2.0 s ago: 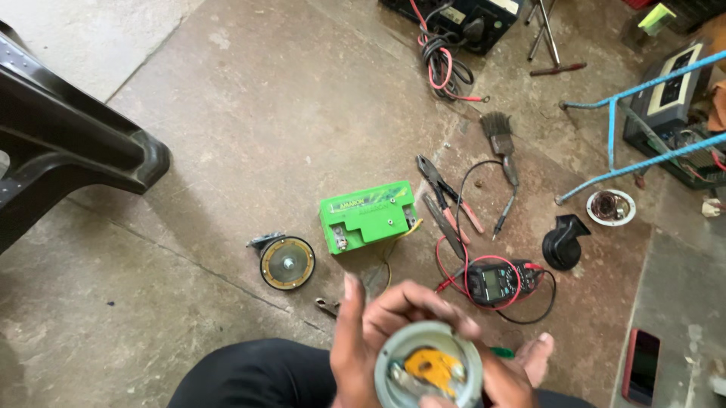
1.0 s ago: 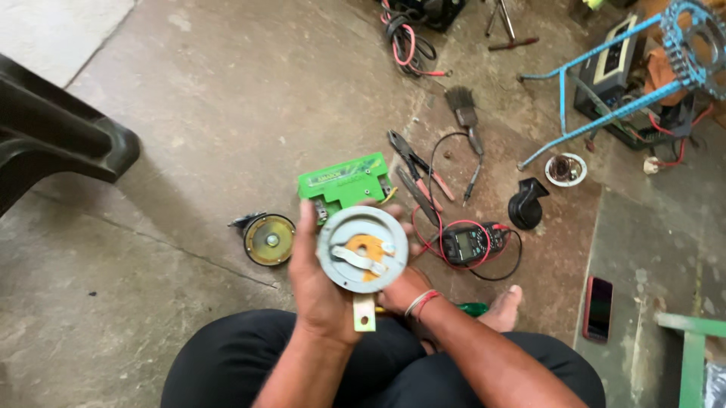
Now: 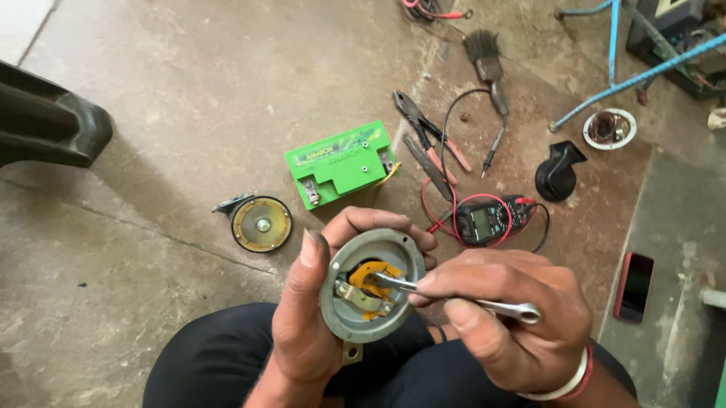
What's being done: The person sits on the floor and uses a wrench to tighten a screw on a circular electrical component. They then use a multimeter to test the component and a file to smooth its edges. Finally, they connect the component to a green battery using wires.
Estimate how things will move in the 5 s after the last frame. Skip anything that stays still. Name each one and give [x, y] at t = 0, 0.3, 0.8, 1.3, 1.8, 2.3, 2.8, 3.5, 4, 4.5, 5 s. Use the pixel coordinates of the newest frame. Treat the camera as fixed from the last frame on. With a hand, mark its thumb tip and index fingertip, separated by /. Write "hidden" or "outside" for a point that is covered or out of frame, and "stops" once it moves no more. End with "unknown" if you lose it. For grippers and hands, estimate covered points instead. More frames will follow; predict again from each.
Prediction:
round grey metal horn housing: [372, 286] [372, 279] [277, 232] [277, 232] [277, 232] [279, 233] [285, 230] [355, 274] [365, 257] [363, 262] [397, 291]
small silver wrench: [459, 298] [438, 312] [406, 255] [377, 292] [394, 304] stops
black and grey multimeter probe: [493, 150] [493, 150] [493, 150] [493, 150] [493, 150] [493, 150] [497, 154] [498, 346] [716, 379] outside hidden
left hand: [302, 239]/[398, 225] [299, 220]/[397, 218] [196, 208]/[280, 180] [204, 214]/[280, 187] [205, 216]/[280, 190] [211, 214]/[283, 188] [219, 208]/[289, 184] [284, 211]/[378, 211] [302, 197]/[386, 201] [296, 202]/[384, 202] [323, 209]/[438, 244]
right hand: [459, 299]/[437, 277] [434, 331]/[407, 295] [406, 270]/[420, 265] [393, 270]/[398, 267] [436, 228]/[435, 225] [415, 224]/[418, 209] [489, 165]/[504, 161] [460, 314]/[451, 293] [590, 361]/[550, 335] outside/[586, 379] [427, 324]/[433, 288]

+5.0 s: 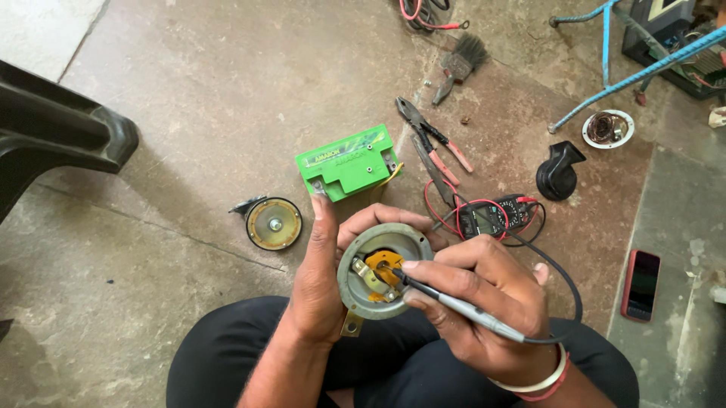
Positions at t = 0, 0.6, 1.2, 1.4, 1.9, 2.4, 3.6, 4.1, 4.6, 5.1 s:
round grey metal horn housing: [382, 270] [384, 274] [383, 273] [383, 273] [383, 277] [382, 275] [358, 261] [363, 266] [379, 275] [377, 273]
black and grey multimeter probe: [459, 306] [453, 306] [449, 310] [450, 311] [452, 316] [450, 316] [509, 277] [517, 274] [443, 321] [435, 319]
left hand: [312, 196]/[420, 225] [310, 199]/[422, 230] [310, 201]/[420, 228] [310, 201]/[420, 229] [308, 205]/[424, 231] [308, 203]/[421, 229] [271, 190]/[391, 204] [280, 193]/[397, 210] [311, 204]/[416, 228] [311, 203]/[414, 228]
right hand: [409, 297]/[412, 263] [407, 296]/[406, 264] [404, 295]/[408, 268] [405, 295]/[406, 266] [406, 300]/[409, 271] [404, 299]/[407, 271] [468, 255]/[477, 232] [473, 260]/[484, 235] [407, 307]/[409, 272] [394, 298]/[398, 268]

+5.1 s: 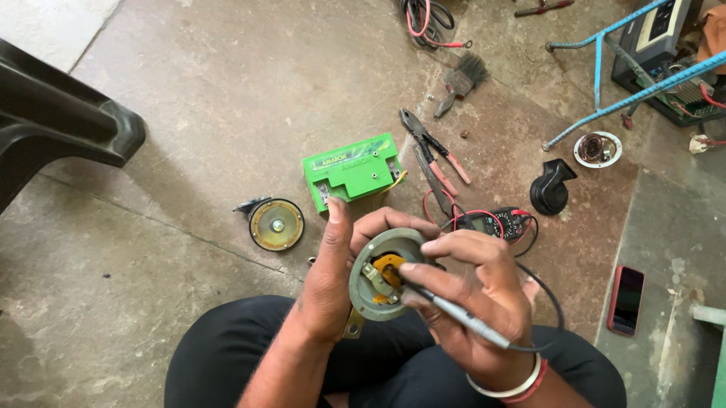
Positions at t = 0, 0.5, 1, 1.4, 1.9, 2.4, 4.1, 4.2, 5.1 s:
round grey metal horn housing: [387, 273] [388, 272] [388, 272] [393, 277] [392, 277] [390, 278] hidden hidden [413, 306]
black and grey multimeter probe: [456, 312] [451, 304] [454, 296] [466, 297] [460, 296] [445, 307] [605, 228] [608, 235] [482, 249]
right hand: [403, 298]/[409, 269] [404, 292]/[411, 264] [408, 290]/[411, 263] [416, 293]/[415, 267] [414, 292]/[415, 266] [411, 294]/[410, 268] [580, 231]/[560, 217] [581, 233]/[559, 219] [488, 251]/[486, 233]

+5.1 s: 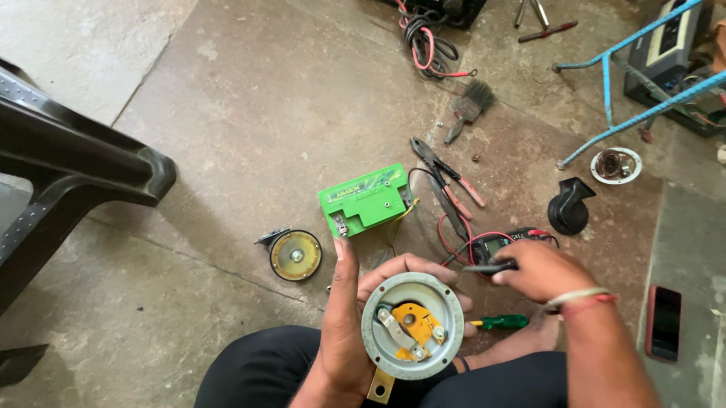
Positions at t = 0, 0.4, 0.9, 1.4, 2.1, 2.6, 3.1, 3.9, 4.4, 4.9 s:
round grey metal horn housing: [412, 325] [402, 319] [392, 298] [387, 305] [407, 302] [391, 293] [395, 297] [399, 301] [389, 301] [345, 277]
black and grey multimeter probe: [493, 267] [452, 281] stops
left hand: [333, 241]/[441, 280] [324, 256]/[429, 274] [336, 245]/[404, 257] [372, 250]/[403, 261] [336, 233]/[426, 263] [313, 241]/[408, 243] [320, 261]/[406, 247] [326, 271]/[411, 252] [321, 269]/[407, 251] [263, 252]/[346, 227]
right hand: [499, 270]/[496, 252] [572, 278]/[551, 265] [626, 314]/[607, 291] [607, 315]/[594, 289] [572, 302]/[569, 278] [466, 290]/[469, 270] [424, 299]/[429, 263] [420, 303]/[431, 266] [431, 282]/[427, 265] [395, 309]/[392, 295]

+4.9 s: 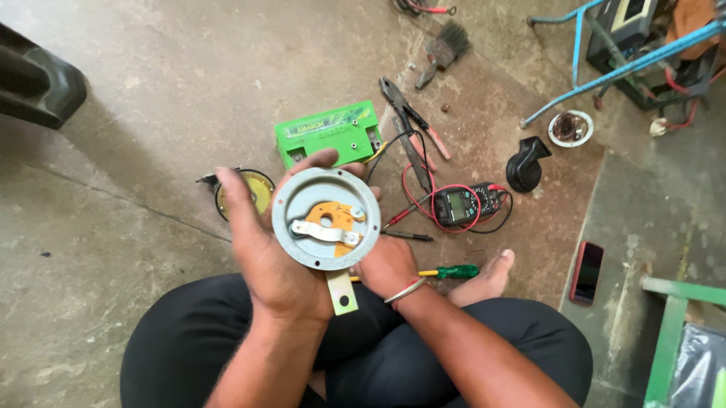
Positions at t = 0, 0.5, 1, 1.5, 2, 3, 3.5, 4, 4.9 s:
round grey metal horn housing: [326, 219] [330, 226] [341, 223] [352, 224] [358, 226] [362, 229] [362, 227] [366, 232] [366, 233]
small silver wrench: hidden hidden [466, 211] [437, 205] [475, 201] [447, 224] [448, 223] [446, 228] [426, 228]
left hand: [219, 178]/[331, 158] [230, 176]/[337, 161] [238, 167]/[351, 157] [258, 167]/[363, 164] [266, 166]/[372, 165] [284, 156]/[384, 175] [284, 155]/[383, 176] [285, 154]/[391, 177] [295, 154]/[390, 184]
right hand: [354, 260]/[351, 246] [341, 253]/[338, 238] [473, 185]/[465, 181] [476, 190]/[464, 190] [485, 198]/[466, 192] [448, 219]/[444, 214] [446, 220]/[442, 212] [447, 227]/[446, 220] [420, 224]/[419, 215]

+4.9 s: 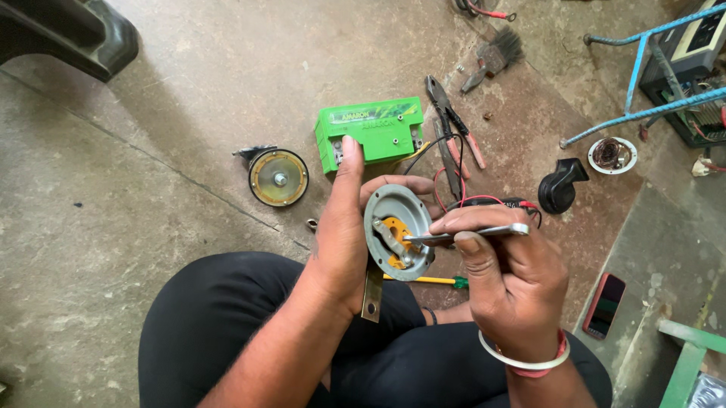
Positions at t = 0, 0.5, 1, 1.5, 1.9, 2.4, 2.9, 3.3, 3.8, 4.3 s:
small silver wrench: [465, 235] [468, 228] [469, 227] [509, 229] [498, 236] [497, 240] [488, 240] [479, 242] [474, 247] [535, 230]
right hand: [461, 230]/[458, 220] [464, 227]/[457, 220] [463, 226]/[459, 219] [511, 229]/[498, 223] [503, 231]/[493, 225] [500, 232]/[492, 228] [483, 236]/[482, 230] [472, 238]/[472, 237] [468, 241]/[468, 235] [553, 229]/[535, 222]

